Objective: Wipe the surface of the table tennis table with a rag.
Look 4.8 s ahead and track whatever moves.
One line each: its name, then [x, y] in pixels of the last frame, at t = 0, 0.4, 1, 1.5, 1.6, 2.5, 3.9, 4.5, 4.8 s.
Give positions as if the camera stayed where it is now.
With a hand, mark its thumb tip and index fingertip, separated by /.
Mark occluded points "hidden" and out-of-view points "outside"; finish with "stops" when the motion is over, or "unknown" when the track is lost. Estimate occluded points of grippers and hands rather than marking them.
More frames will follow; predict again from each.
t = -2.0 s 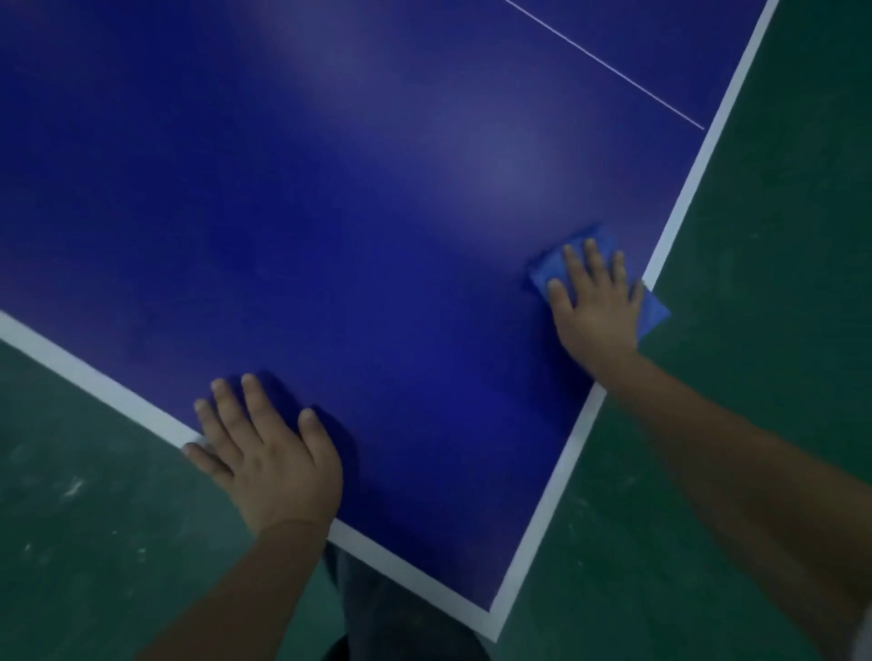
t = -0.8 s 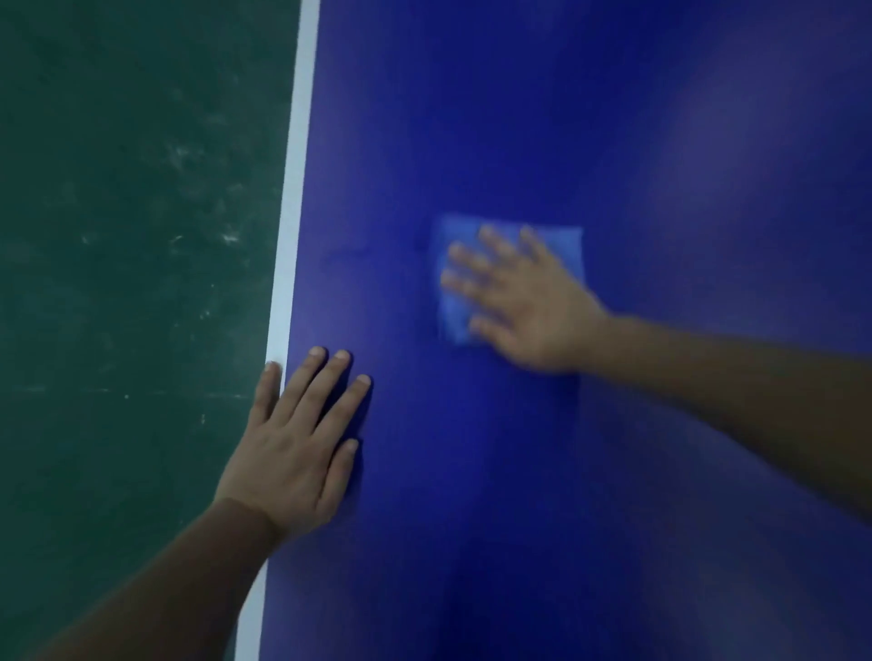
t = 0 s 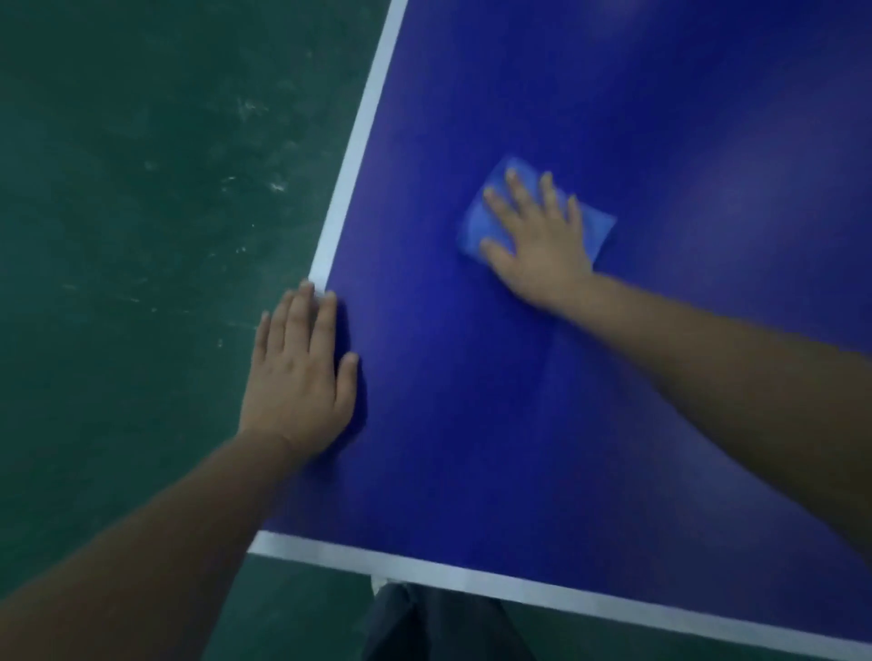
folded blue rag: [535, 228] [365, 312] [333, 462] [807, 550] [701, 515] outside outside outside outside
left hand: [347, 355]/[320, 302] [312, 460]/[280, 407] [279, 497]/[258, 433] [519, 561]/[517, 493] [541, 576]/[541, 506] [582, 553]/[566, 477] outside/[844, 433] [869, 493]/[833, 434] [866, 495]/[828, 437]
right hand: [484, 242]/[488, 196] [319, 346]/[307, 301] [270, 517]/[251, 447] [776, 500]/[812, 482] [663, 478]/[695, 444] [841, 568]/[860, 529] outside outside outside

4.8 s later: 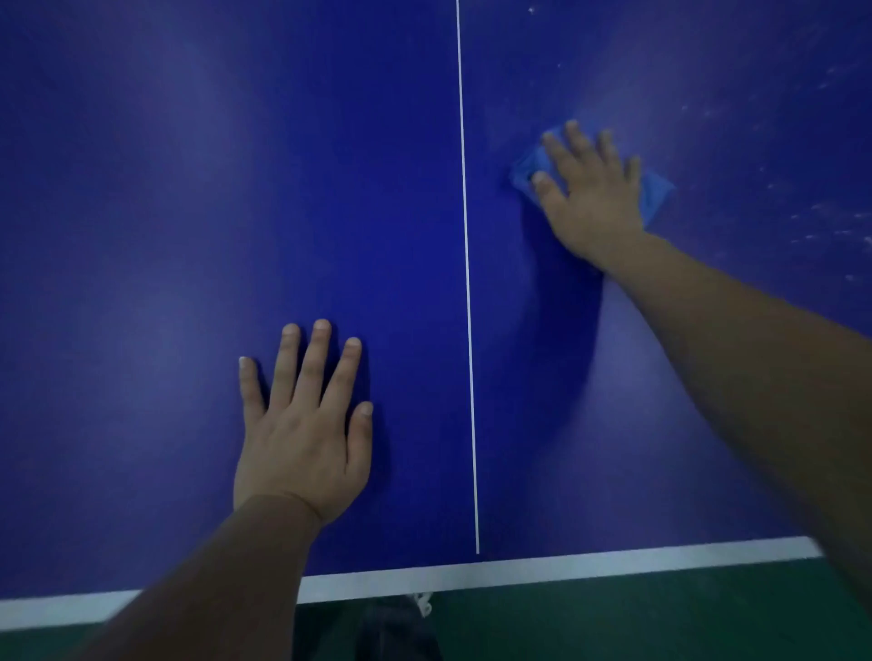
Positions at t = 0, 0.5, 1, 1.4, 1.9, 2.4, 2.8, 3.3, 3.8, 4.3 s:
folded blue rag: [590, 185] [700, 242] [666, 244] [418, 216] [459, 198] [472, 214] [615, 168] [569, 183] [641, 67] [627, 69]
left hand: [359, 400]/[343, 341] [358, 403]/[344, 346] [359, 405]/[347, 346] [362, 407]/[350, 348] [361, 410]/[348, 352] [363, 411]/[350, 350] [363, 412]/[350, 348] [364, 410]/[351, 349] [366, 400]/[351, 352] [368, 401]/[355, 356]
right hand: [536, 174]/[548, 133] [654, 212]/[679, 181] [612, 231]/[630, 196] [377, 245]/[360, 204] [420, 229]/[408, 189] [432, 243]/[423, 202] [573, 142]/[605, 112] [519, 173]/[532, 135] [603, 35]/[629, 18] [588, 34]/[614, 13]

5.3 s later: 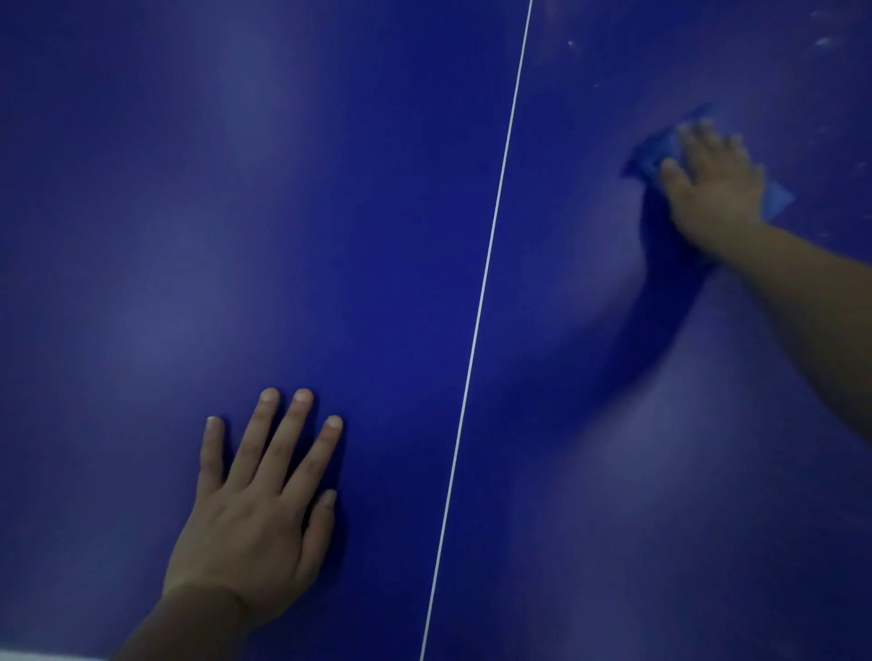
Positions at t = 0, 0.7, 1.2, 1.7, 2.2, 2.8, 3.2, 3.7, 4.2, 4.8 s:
folded blue rag: [708, 179] [694, 238] [692, 273] [711, 345] [698, 490] [739, 619] [855, 649] [854, 655] [853, 634] outside
left hand: [331, 484]/[327, 420] [328, 481]/[321, 416] [321, 485]/[321, 411] [323, 487]/[321, 414] [320, 486]/[318, 407] [483, 618]/[474, 527] [484, 613]/[480, 528] [481, 611]/[478, 529] [486, 613]/[469, 526] [715, 604]/[672, 524]
right hand: [669, 163]/[689, 127] [642, 235]/[654, 191] [637, 270]/[649, 222] [654, 338]/[670, 289] [645, 448]/[679, 406] [697, 573]/[736, 534] [813, 591]/[850, 564] [800, 606]/[834, 563] [810, 611]/[810, 554] outside

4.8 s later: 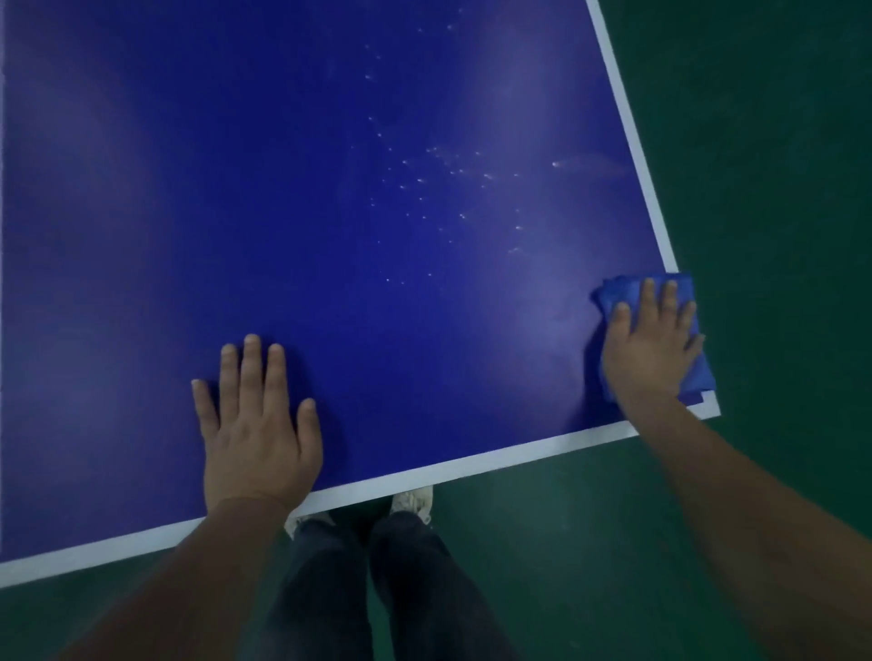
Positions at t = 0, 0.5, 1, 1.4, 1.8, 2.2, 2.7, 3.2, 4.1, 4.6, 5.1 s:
folded blue rag: [655, 338] [682, 366] [677, 381] [651, 331] [367, 357] [639, 248] [594, 263] [573, 274] [599, 174] [625, 183] [621, 157]
left hand: [303, 398]/[265, 348] [297, 400]/[261, 353] [297, 398]/[261, 352] [296, 399]/[262, 352] [290, 403]/[242, 355] [299, 402]/[261, 354] stops
right hand: [628, 305]/[656, 284] [655, 335]/[687, 316] [654, 349]/[688, 330] [615, 310]/[638, 283] [325, 383]/[308, 337] [609, 219]/[639, 202] [558, 250]/[579, 215] [533, 275]/[546, 237] [571, 141]/[602, 126] [597, 151]/[624, 133] [585, 134]/[607, 112]

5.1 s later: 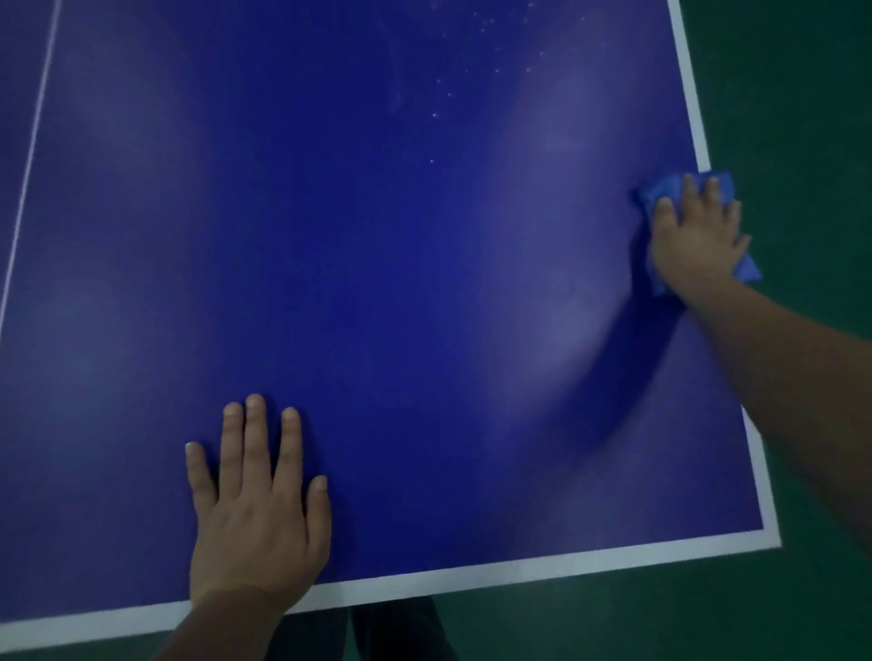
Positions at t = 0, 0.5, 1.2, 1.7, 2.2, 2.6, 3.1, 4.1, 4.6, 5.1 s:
folded blue rag: [699, 233] [728, 385] [454, 534] [439, 504] [608, 477] [692, 401] [696, 289] [333, 201] [670, 90] [640, 90]
left hand: [313, 474]/[276, 410] [312, 474]/[276, 411] [313, 471]/[279, 406] [313, 471]/[281, 403] [316, 470]/[280, 404] [316, 469]/[281, 404] [316, 471]/[279, 409] [341, 282]/[269, 243] [351, 282]/[309, 245] [353, 284]/[309, 249]
right hand: [664, 203]/[689, 181] [702, 342]/[734, 324] [403, 561]/[399, 499] [384, 534]/[385, 471] [558, 461]/[583, 413] [649, 362]/[687, 335] [653, 261]/[681, 235] [288, 227]/[260, 194] [636, 55]/[662, 46] [604, 74]/[623, 48]

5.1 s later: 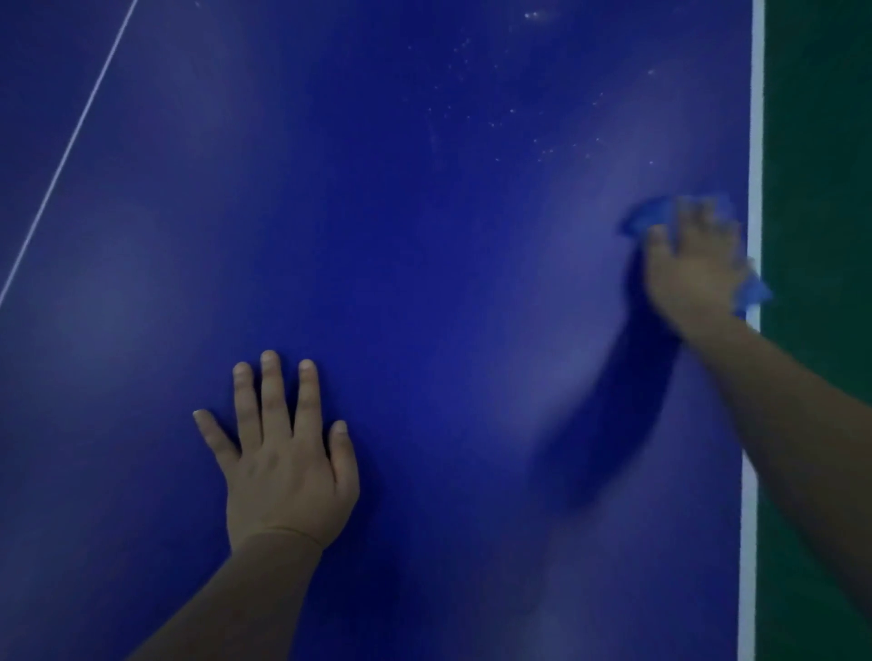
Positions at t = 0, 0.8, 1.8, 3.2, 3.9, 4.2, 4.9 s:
folded blue rag: [696, 258] [283, 221] [721, 194] [682, 302] [703, 376] [695, 344] [554, 220]
left hand: [331, 424]/[297, 370] [330, 429]/[297, 369] [334, 424]/[298, 365] [336, 421]/[295, 362] [553, 518]/[493, 477] [553, 515]/[496, 466] [542, 492]/[482, 463]
right hand: [660, 234]/[688, 206] [223, 253]/[209, 202] [687, 162]/[714, 141] [638, 298]/[640, 253] [654, 382]/[653, 326] [656, 367]/[633, 314] [538, 272]/[494, 241]

